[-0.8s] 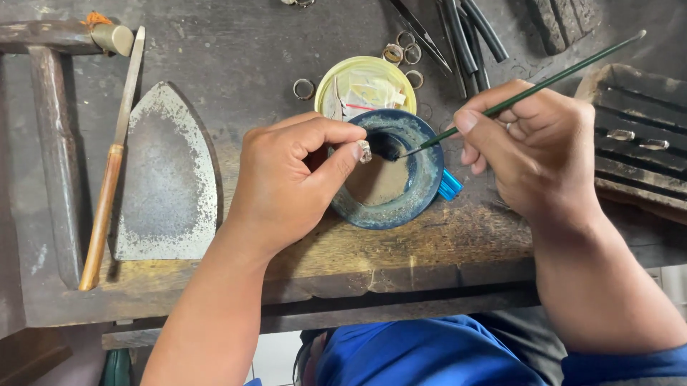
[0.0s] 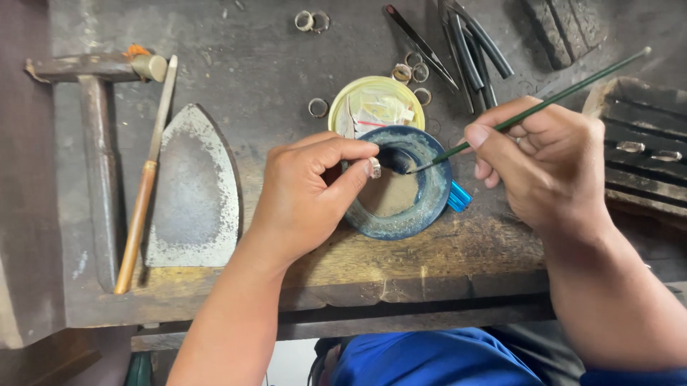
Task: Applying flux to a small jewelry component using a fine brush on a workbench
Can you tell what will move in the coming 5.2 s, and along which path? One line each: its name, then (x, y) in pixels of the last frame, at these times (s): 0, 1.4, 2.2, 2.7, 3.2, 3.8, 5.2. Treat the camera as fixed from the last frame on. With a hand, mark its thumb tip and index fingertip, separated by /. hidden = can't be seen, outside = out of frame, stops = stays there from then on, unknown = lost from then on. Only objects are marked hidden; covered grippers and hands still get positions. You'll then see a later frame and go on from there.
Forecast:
fine green-handled brush: (528, 112) (515, 171) (486, 117) (483, 118) (528, 154) (529, 175) (494, 123)
small ornate silver ring: (374, 167) (371, 164) (354, 148) (354, 148) (366, 158) (367, 160) (363, 158)
left hand: (368, 163)/(377, 152) (368, 162)/(375, 155) (346, 144)/(355, 137) (346, 143)/(358, 136) (361, 154)/(369, 149) (364, 156)/(371, 151) (354, 155)/(364, 158)
right hand: (472, 128)/(472, 139) (471, 176)/(473, 172) (434, 129)/(432, 136) (435, 123)/(432, 135) (493, 158)/(485, 148) (465, 175)/(470, 163) (441, 133)/(439, 138)

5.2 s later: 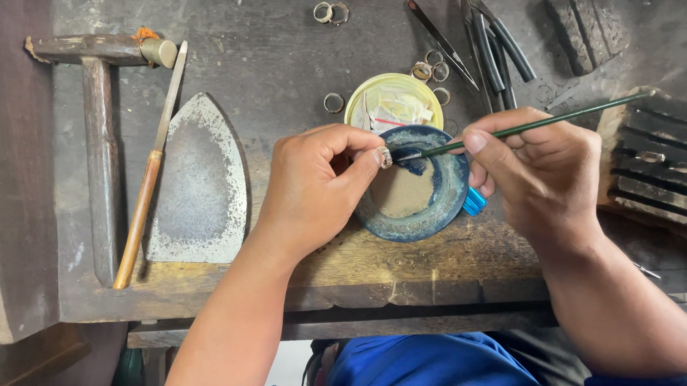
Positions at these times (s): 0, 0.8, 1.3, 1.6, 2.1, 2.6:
fine green-handled brush: (524, 127) (564, 130) (558, 185) (550, 186) (549, 189) (545, 191)
left hand: (376, 153)/(385, 157) (375, 158)/(378, 167) (379, 161)/(376, 173) stops
right hand: (467, 134)/(463, 139) (498, 140)/(488, 140) (488, 175)/(495, 164) (485, 173)/(489, 166) (486, 177)/(485, 170) (488, 179)/(486, 172)

